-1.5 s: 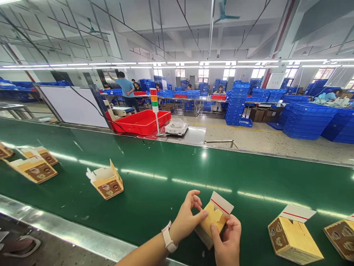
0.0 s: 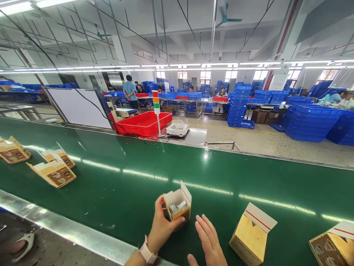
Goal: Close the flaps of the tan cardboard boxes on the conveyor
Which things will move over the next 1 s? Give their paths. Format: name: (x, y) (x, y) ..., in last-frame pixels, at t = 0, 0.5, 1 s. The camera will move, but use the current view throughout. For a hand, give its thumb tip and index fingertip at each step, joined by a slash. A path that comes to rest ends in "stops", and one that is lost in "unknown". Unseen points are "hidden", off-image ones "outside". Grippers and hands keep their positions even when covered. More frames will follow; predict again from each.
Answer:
tan cardboard box: (178, 205) (199, 221) (213, 230)
left hand: (181, 217)/(167, 196) (194, 226)/(196, 212) (208, 226)/(210, 209)
right hand: (193, 251)/(195, 226) (199, 235)/(193, 227) (215, 223)/(223, 213)

